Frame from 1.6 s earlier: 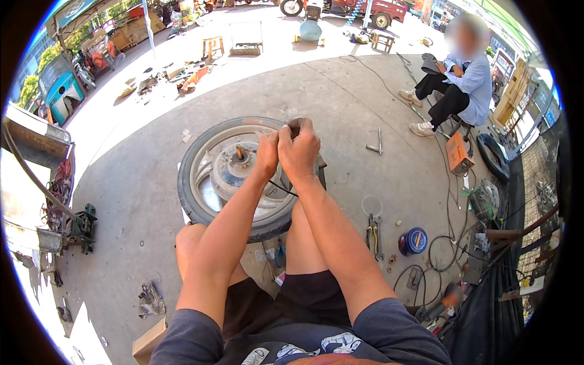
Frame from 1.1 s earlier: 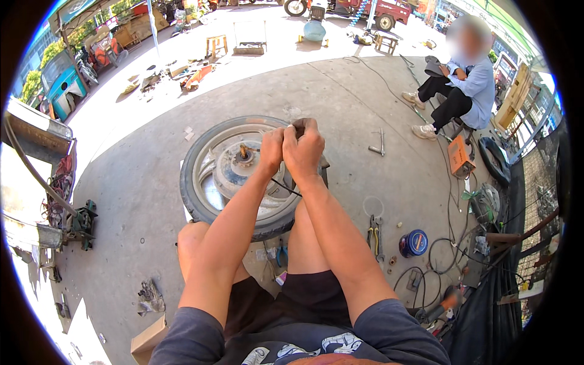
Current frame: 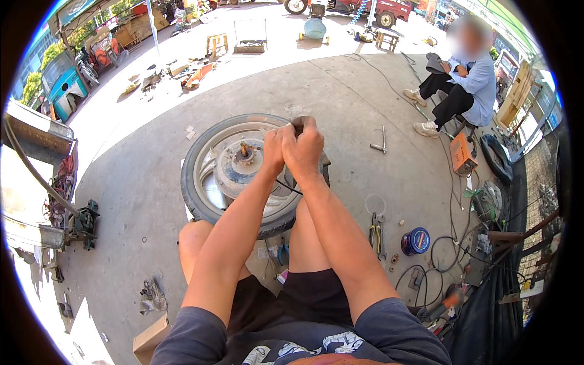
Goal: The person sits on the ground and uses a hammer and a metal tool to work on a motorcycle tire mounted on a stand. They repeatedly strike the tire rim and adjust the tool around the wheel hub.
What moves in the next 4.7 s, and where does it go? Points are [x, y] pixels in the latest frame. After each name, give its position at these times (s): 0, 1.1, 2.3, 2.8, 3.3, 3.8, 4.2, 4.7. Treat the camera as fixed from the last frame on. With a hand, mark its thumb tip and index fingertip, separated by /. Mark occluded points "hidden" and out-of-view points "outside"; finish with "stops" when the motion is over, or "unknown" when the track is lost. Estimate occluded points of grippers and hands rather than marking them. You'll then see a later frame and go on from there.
small thin screwdriver: hidden hidden hidden hidden hidden [279, 151] [255, 169] [248, 178]
left hand: [290, 131]/[289, 131] [291, 133]/[291, 134] [287, 134]/[294, 138] [279, 126]/[289, 137] [280, 127]/[290, 137] [277, 128]/[286, 138] [248, 135]/[248, 152] [239, 144]/[240, 159]
right hand: [290, 126]/[294, 125] [294, 126]/[299, 125] [294, 130]/[298, 129] [288, 128]/[293, 127] [288, 129]/[293, 129] [291, 130]/[295, 129] [290, 130]/[294, 129] [275, 143]/[281, 142]

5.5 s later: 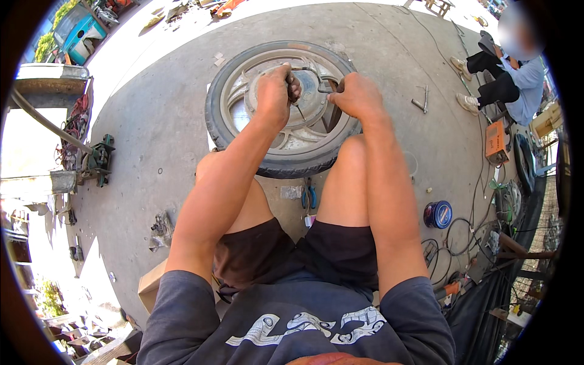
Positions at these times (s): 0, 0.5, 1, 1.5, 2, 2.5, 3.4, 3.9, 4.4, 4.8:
small thin screwdriver: [297, 106] [302, 107] hidden hidden hidden hidden hidden hidden [310, 115] [305, 111]
left hand: [286, 64]/[286, 79] [297, 65]/[297, 82] [312, 78]/[316, 88] [318, 74]/[321, 91] [317, 73]/[325, 94] [315, 76]/[321, 90] [324, 78]/[332, 92] [313, 77]/[325, 92] [307, 78]/[322, 92] [305, 75]/[318, 88]
right hand: [331, 99]/[342, 94] [332, 99]/[344, 93] [333, 101]/[344, 95] [336, 103]/[348, 96] [339, 110]/[350, 103] [337, 110]/[351, 104] [343, 110]/[355, 102] [339, 110]/[352, 103] [334, 109]/[345, 101] [328, 105]/[342, 100]

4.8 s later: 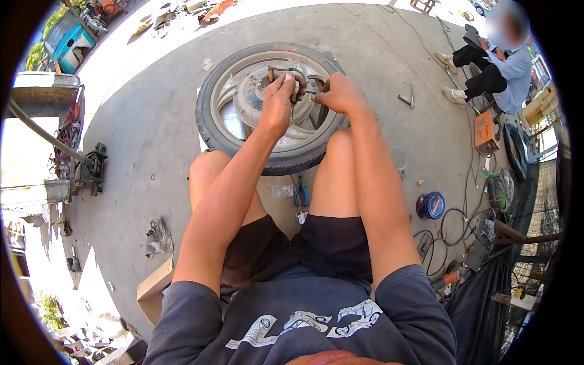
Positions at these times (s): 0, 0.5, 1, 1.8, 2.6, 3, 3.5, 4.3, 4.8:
left hand: [291, 72]/[304, 83] [287, 73]/[301, 82] [288, 72]/[302, 88] [289, 72]/[300, 88] [292, 72]/[304, 84] [294, 71]/[303, 86] [295, 77]/[300, 94] [302, 75]/[303, 98] [274, 54]/[288, 79]
right hand: [315, 100]/[328, 95] [315, 102]/[328, 98] [315, 103]/[328, 97] [316, 103]/[328, 99] [317, 101]/[329, 96] [316, 101]/[329, 98] [316, 102]/[330, 98] [317, 105]/[330, 102] [324, 70]/[334, 72]

